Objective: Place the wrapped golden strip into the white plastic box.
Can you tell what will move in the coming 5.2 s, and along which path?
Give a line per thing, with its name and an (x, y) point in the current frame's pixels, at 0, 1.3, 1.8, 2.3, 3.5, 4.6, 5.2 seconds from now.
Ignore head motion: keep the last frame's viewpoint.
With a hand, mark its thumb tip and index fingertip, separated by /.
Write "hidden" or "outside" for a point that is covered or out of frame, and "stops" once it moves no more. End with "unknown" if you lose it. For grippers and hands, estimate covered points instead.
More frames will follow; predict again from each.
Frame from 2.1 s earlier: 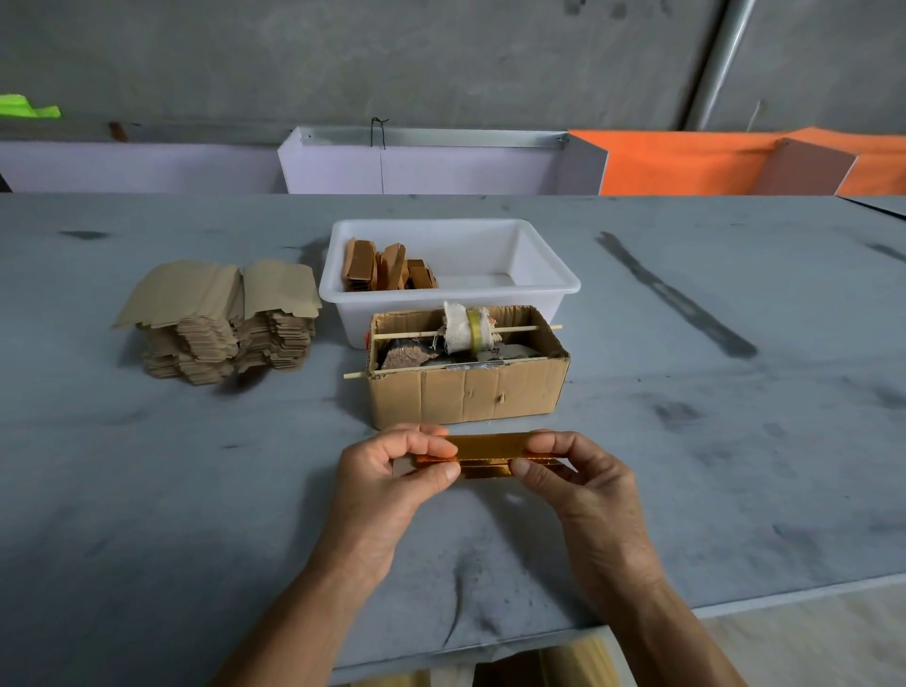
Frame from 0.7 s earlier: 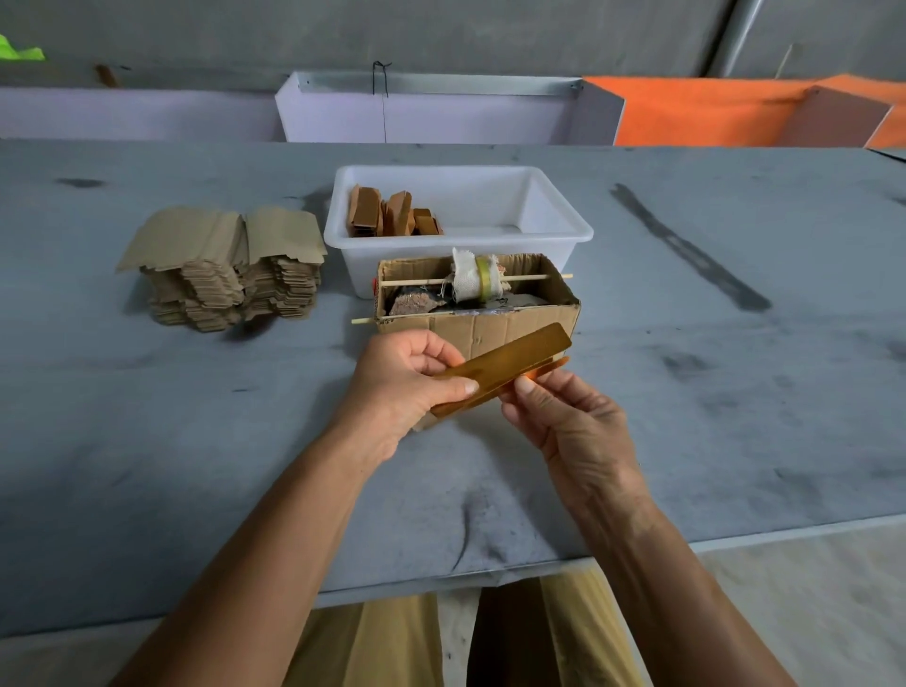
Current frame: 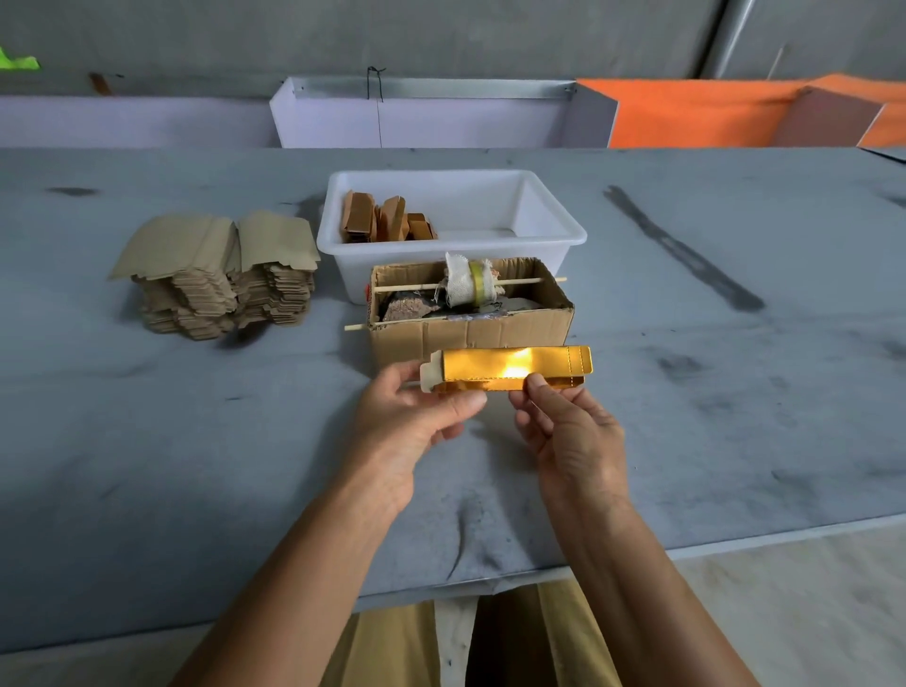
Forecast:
folded gold foil card sleeve: (507, 368) (470, 381) (454, 374) (446, 362) stops
left hand: (486, 398)/(450, 365) (471, 393)/(466, 398) (448, 380)/(447, 381) (443, 369)/(440, 368) (444, 372)/(446, 372) (443, 373)/(446, 380) (445, 372)/(448, 380)
right hand: (527, 378)/(543, 393) (510, 391)/(494, 395) (502, 391)/(495, 395) (551, 352)/(543, 359) (481, 316)/(502, 302) (503, 307)/(517, 289) (506, 308)/(517, 290)

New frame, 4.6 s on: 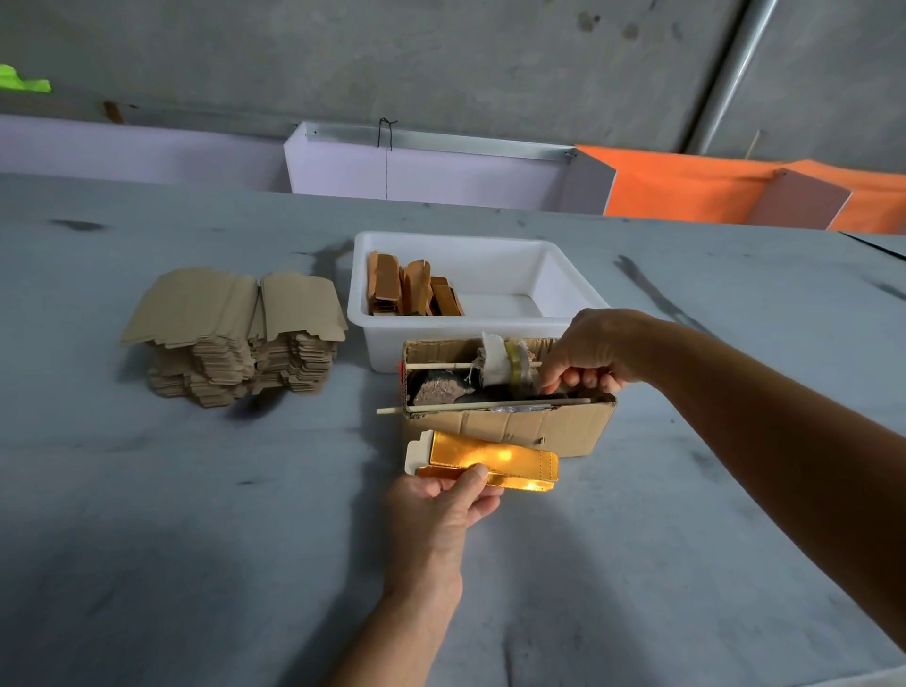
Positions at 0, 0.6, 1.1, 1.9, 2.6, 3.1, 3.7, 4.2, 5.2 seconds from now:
folded gold foil card sleeve: (483, 462) (484, 462) (487, 453) (494, 444) stops
left hand: (481, 467)/(487, 478) (483, 466)/(489, 478) (484, 459)/(489, 463) (490, 448)/(488, 445) (489, 448)/(486, 452) (490, 449)/(488, 455) (489, 448)/(484, 454) (490, 447)/(488, 453) (494, 451)/(493, 447)
right hand: (544, 396)/(564, 383) (548, 399)/(564, 384) (535, 395)/(551, 388) (524, 403)/(542, 398) (515, 417)/(527, 424) (518, 419)/(531, 434) (520, 419)/(528, 439) (524, 417)/(529, 442) (516, 459)/(525, 484)

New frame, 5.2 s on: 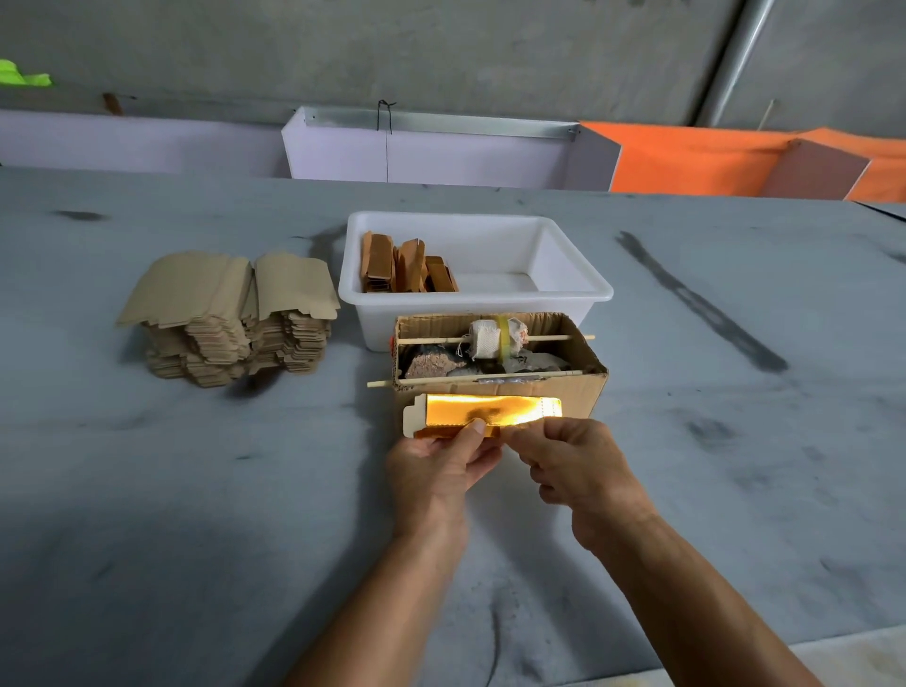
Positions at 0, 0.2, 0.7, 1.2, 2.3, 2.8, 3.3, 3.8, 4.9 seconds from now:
folded gold foil card sleeve: (484, 415) (483, 415) (477, 429) (476, 430) (469, 430) (466, 420) (473, 422) (482, 425) (504, 436)
left hand: (484, 423)/(483, 419) (483, 426)/(482, 421) (480, 442)/(480, 441) (480, 440)/(477, 444) (480, 437)/(473, 437) (474, 419)/(454, 414) (482, 427)/(467, 429) (484, 431)/(469, 431) (501, 444)/(485, 435)
right hand: (505, 429)/(514, 454) (496, 437)/(501, 458) (488, 447)/(506, 473) (486, 448)/(490, 469) (478, 450)/(491, 467) (481, 442)/(486, 470) (485, 448)/(482, 459) (489, 455)/(489, 458) (494, 443)/(512, 438)

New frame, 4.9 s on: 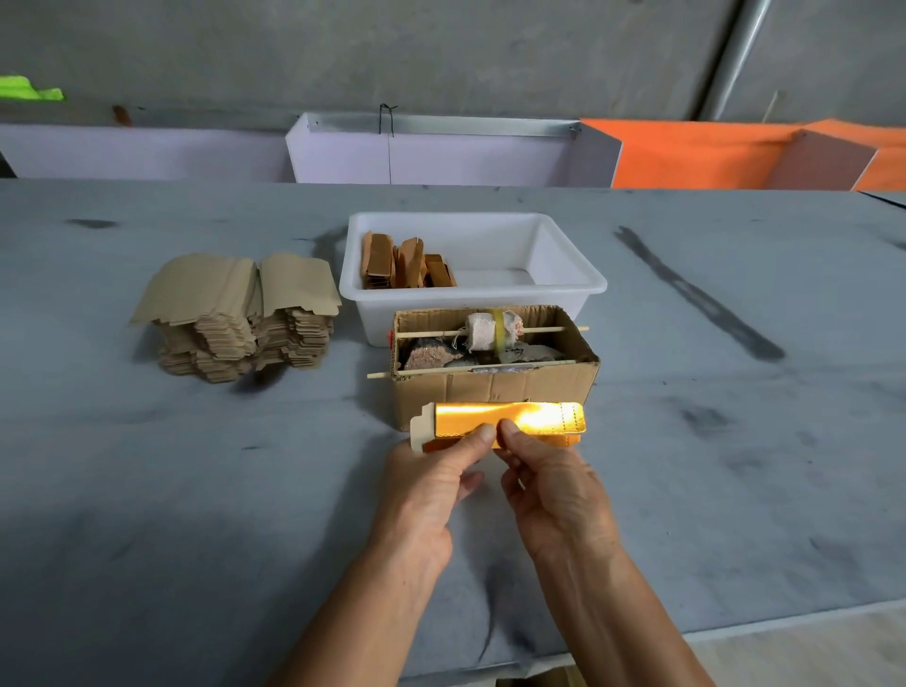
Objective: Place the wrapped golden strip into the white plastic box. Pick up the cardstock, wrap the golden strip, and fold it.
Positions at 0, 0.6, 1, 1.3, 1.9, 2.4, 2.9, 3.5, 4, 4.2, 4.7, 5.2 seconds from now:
folded gold foil card sleeve: (498, 422) (500, 424) (479, 410) (455, 378) (441, 231) (413, 253) (408, 267) stops
flat gold and brown cardstock blank: (299, 283) (299, 283) (299, 283) (299, 283) (299, 283) (299, 283) (299, 283) (299, 283) (299, 283) (296, 281) (292, 281) (306, 229)
left hand: (495, 429)/(479, 422) (482, 429)/(474, 438) (446, 408)/(431, 420) (392, 354)/(397, 365) (378, 259)/(396, 256) (355, 252)/(366, 247) (352, 259)/(353, 249) (357, 269)/(351, 261) (321, 291)/(328, 273) (274, 315)/(272, 277) (239, 319)/(235, 284) (254, 285)/(225, 255)
right hand: (488, 429)/(506, 424) (493, 434)/(508, 432) (521, 407)/(524, 419) (495, 397)/(506, 380) (456, 245)/(458, 245) (433, 253)/(433, 254) (425, 270)/(422, 269) (427, 277)/(425, 276) (355, 246)/(349, 243) (288, 292)/(287, 257) (272, 303)/(279, 302) (327, 191)/(319, 212)

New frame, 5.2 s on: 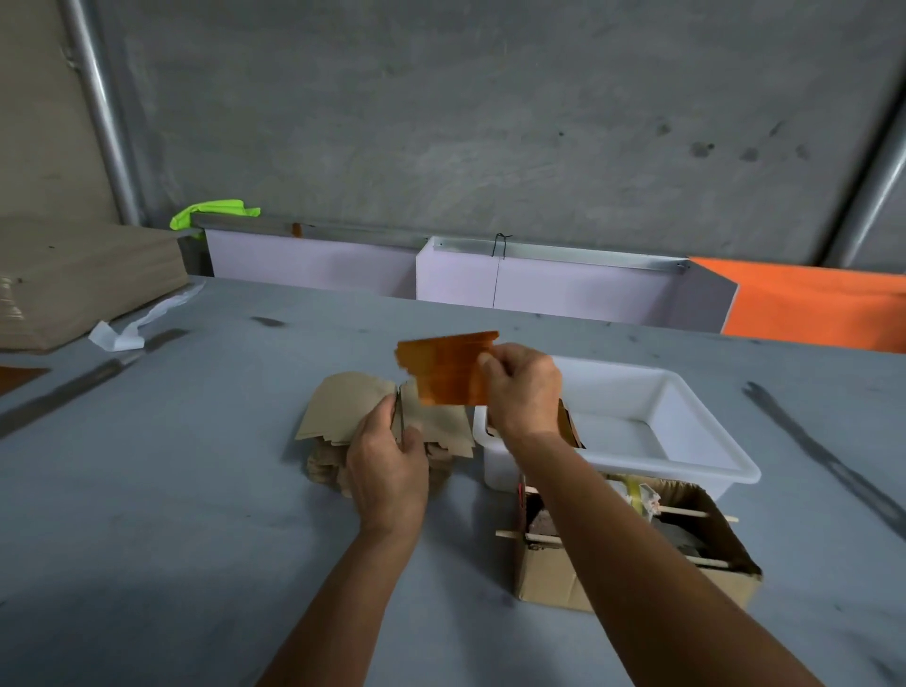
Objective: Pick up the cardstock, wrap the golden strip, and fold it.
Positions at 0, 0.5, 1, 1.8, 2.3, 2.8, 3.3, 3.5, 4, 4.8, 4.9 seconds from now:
flat gold and brown cardstock blank: (450, 368) (555, 513) (614, 605) outside outside (598, 683) (597, 679) (596, 679) (600, 682) stops
left hand: (409, 424)/(390, 393) (506, 468)/(498, 454) (565, 596)/(588, 608) outside outside outside outside outside outside outside outside
right hand: (487, 352)/(477, 368) (621, 509)/(618, 509) (709, 637)/(712, 639) outside outside outside outside outside outside outside outside

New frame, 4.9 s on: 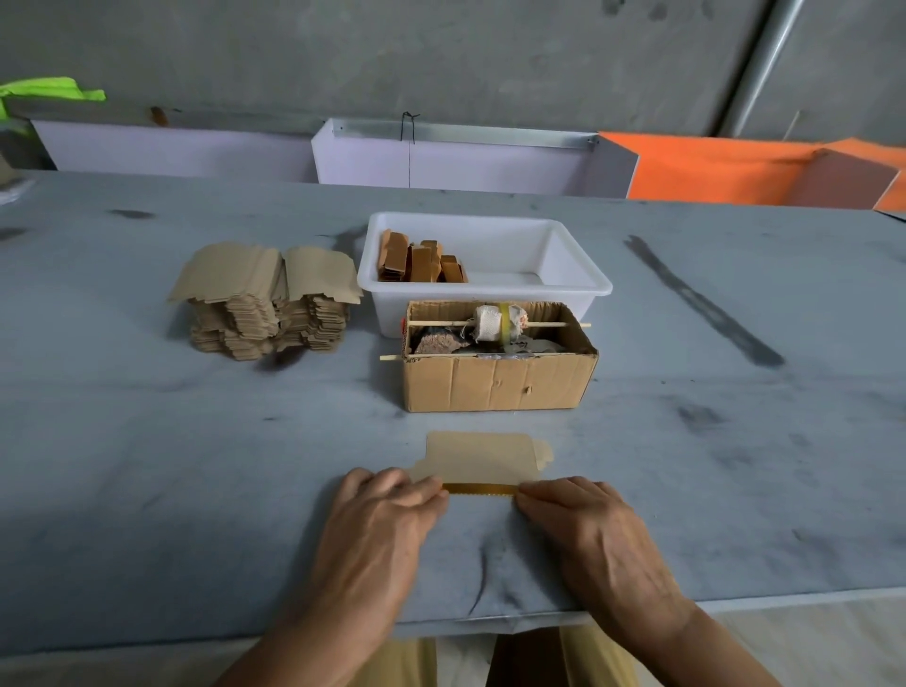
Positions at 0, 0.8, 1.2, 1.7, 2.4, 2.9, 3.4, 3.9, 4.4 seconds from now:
flat gold and brown cardstock blank: (481, 462) (487, 455) (486, 462) (485, 472) (479, 479) (484, 481) (493, 480) (489, 481) (477, 482)
left hand: (405, 543)/(450, 516) (455, 424)/(446, 404) (460, 430)/(449, 413) (462, 454)/(462, 422) (452, 432)/(467, 432) (447, 471)/(450, 473) (475, 446)/(483, 431) (463, 442)/(463, 437) (410, 466)/(458, 450)
right hand: (554, 531)/(522, 513) (507, 437)/(503, 419) (512, 445)/(502, 426) (521, 437)/(498, 412) (510, 434)/(501, 442) (521, 475)/(513, 478) (532, 494)/(519, 489) (533, 505)/(517, 491) (546, 489)/(529, 486)

